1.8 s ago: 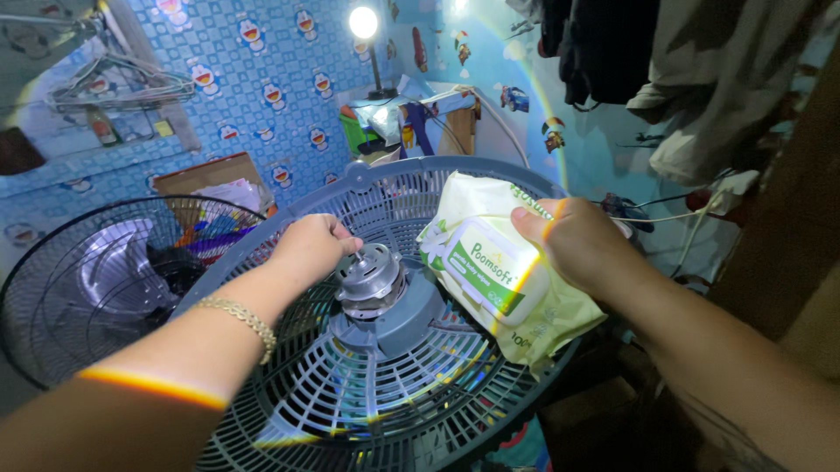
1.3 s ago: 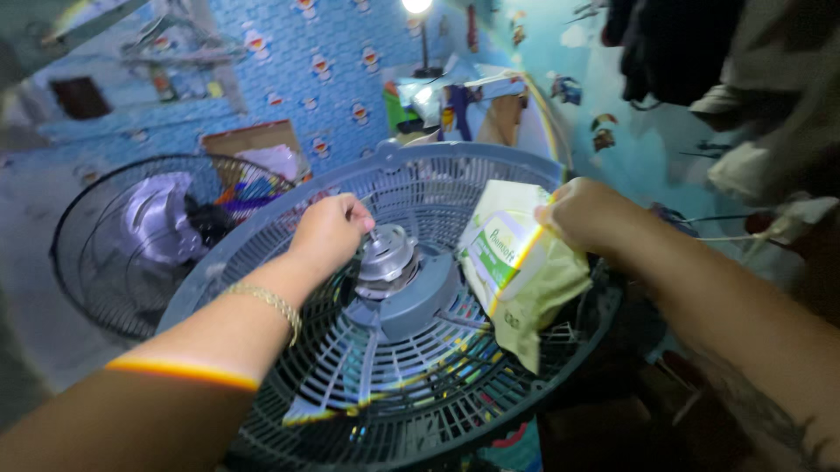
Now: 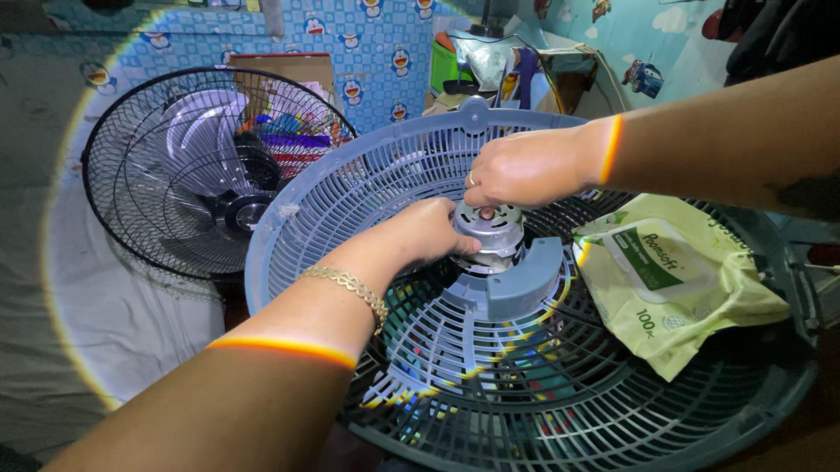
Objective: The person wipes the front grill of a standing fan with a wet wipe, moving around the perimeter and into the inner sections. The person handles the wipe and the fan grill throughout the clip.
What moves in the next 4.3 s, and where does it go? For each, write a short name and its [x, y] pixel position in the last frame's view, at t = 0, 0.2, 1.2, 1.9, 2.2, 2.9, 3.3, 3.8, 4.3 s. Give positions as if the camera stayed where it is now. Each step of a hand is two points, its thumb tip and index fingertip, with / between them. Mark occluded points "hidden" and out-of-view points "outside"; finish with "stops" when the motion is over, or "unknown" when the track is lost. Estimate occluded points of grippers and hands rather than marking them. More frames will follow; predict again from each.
left hand: [478, 251]/[467, 226] [477, 251]/[459, 234] [476, 244]/[456, 207] [483, 230]/[477, 216] [479, 231]/[477, 214] [475, 233]/[479, 202] [472, 234]/[473, 191] [470, 222]/[476, 218] [470, 226]/[480, 218]
right hand: [496, 212]/[492, 208] [498, 213]/[490, 208] [521, 199]/[509, 194] [508, 210]/[503, 205] [502, 213]/[500, 202] stops

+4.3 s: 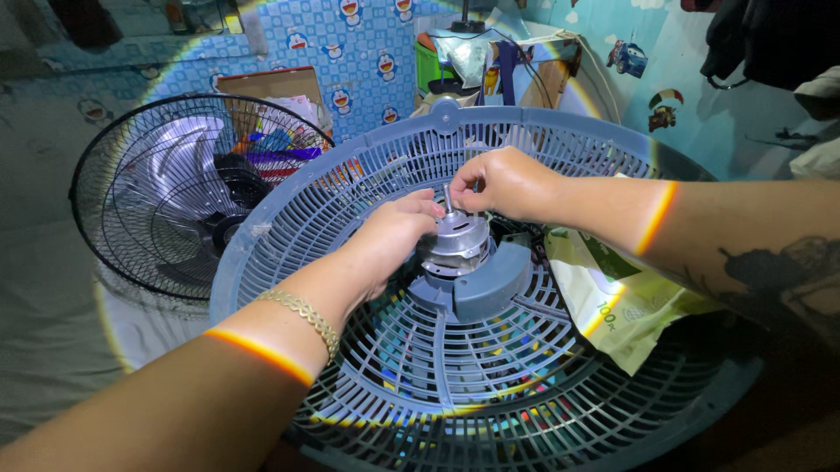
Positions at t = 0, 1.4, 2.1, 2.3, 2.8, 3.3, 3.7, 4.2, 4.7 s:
left hand: [433, 227]/[445, 217] [406, 172]/[403, 143] [573, 198]/[561, 199] [576, 207]/[560, 206] [425, 261]/[406, 217] [435, 267]/[439, 197] [432, 270]/[434, 200] [420, 261]/[404, 247] [466, 268]/[467, 240]
right hand: [463, 206]/[459, 200] [549, 143]/[525, 146] [565, 196]/[535, 190] [555, 209]/[522, 202] [485, 267]/[495, 192] [464, 271]/[467, 215] [460, 268]/[466, 201] [462, 264]/[464, 205] [665, 173]/[664, 183]

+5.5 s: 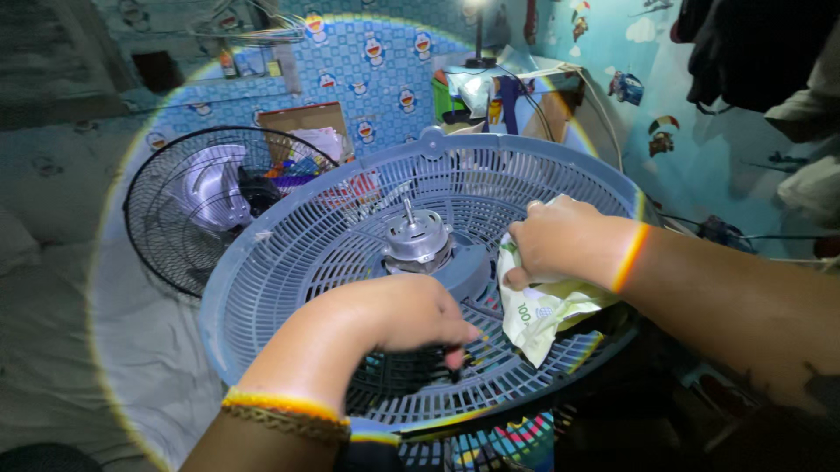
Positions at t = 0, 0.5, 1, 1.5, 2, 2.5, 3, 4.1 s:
green Poomsoft wet wipes pack: [558, 288] [556, 269] [467, 333] [447, 349] [454, 354] [428, 351] [418, 353] [414, 353]
left hand: [474, 341]/[452, 365] [396, 359]/[412, 339] [365, 282]/[413, 280] [388, 354]/[378, 282] [392, 370]/[387, 283] [387, 205]/[394, 180] [392, 219]/[405, 207] [399, 223]/[394, 218]
right hand: [510, 286]/[524, 240] [518, 242]/[529, 218] [463, 302]/[419, 276] [431, 352]/[408, 317] [427, 296]/[409, 300] [402, 322]/[408, 321] [401, 321]/[403, 319] [396, 320]/[397, 319]

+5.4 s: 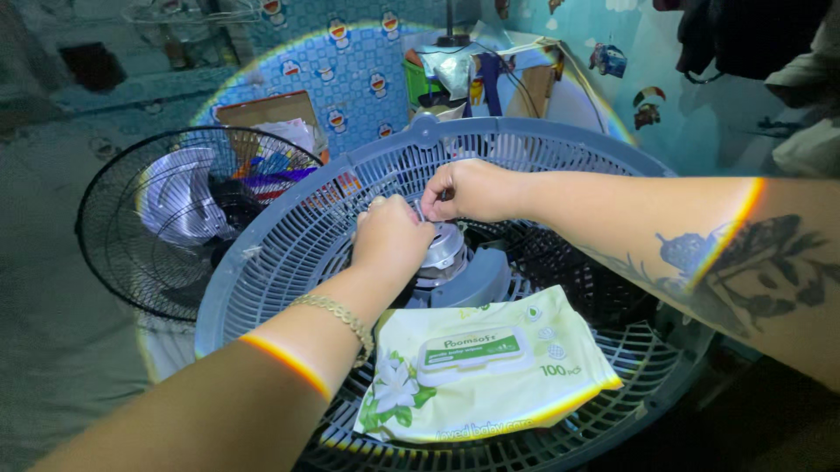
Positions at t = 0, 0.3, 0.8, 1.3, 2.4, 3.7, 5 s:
green Poomsoft wet wipes pack: [479, 367] [479, 367] [479, 367] [479, 367] [479, 367] [491, 381] [497, 393]
left hand: [425, 226]/[406, 221] [430, 222]/[408, 214] [429, 228]/[411, 213] [425, 226]/[408, 215] [418, 230]/[404, 215] [433, 399]/[419, 335] [446, 369]/[423, 357]
right hand: [434, 219]/[428, 213] [432, 222]/[427, 214] [428, 221]/[426, 215] [430, 222]/[430, 215] [437, 223]/[434, 215] [471, 328]/[483, 333] [432, 342]/[426, 325]

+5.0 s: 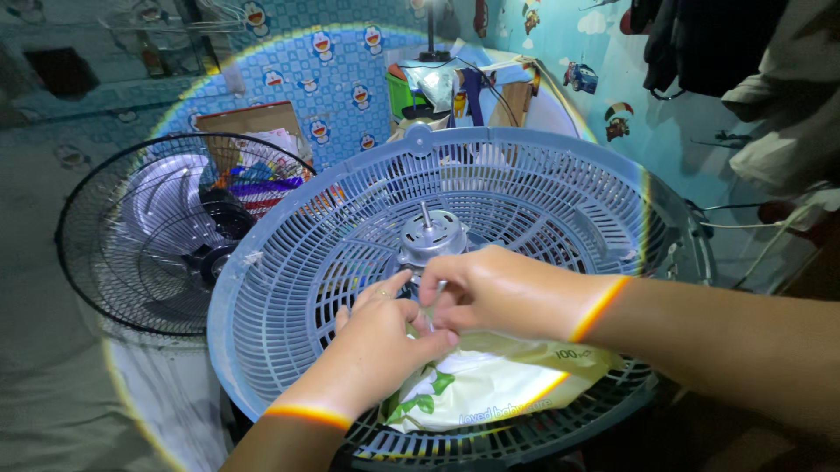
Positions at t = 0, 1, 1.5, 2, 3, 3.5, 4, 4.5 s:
green Poomsoft wet wipes pack: [496, 371] [485, 361] [488, 358] [492, 346] [470, 356] stops
white wet wipe: hidden hidden [451, 330] [474, 264] [498, 249] [422, 288] [428, 286] [439, 291]
left hand: [451, 349]/[427, 340] [432, 345]/[415, 345] [435, 344]/[415, 344] [432, 339]/[412, 337] [310, 277]/[296, 243] [247, 268]/[256, 242] [226, 196]/[226, 195] [268, 259]/[272, 262]
right hand: [443, 320]/[435, 305] [470, 341]/[469, 333] [471, 340]/[471, 330] [511, 205]/[492, 216] [511, 219]/[488, 200] [435, 271]/[416, 254] [442, 259]/[430, 259] [447, 272]/[439, 268]

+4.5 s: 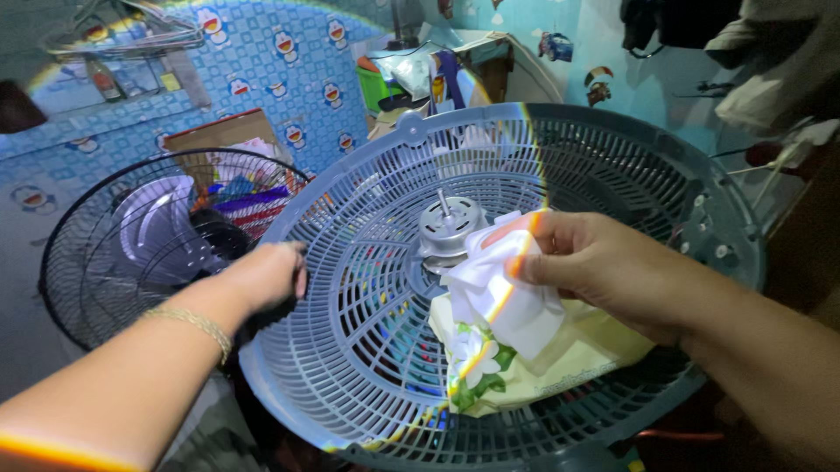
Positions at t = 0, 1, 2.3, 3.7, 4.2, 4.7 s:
white wet wipe: [505, 286] [505, 320] [504, 258] [626, 392] [657, 402] [661, 381]
left hand: [294, 279]/[297, 282] [243, 281]/[254, 262] [133, 295]/[140, 287] outside outside outside
right hand: [514, 265]/[498, 262] [500, 293]/[475, 287] [529, 228]/[478, 218] [693, 347]/[586, 325] [726, 352]/[626, 335] [728, 334]/[620, 319]

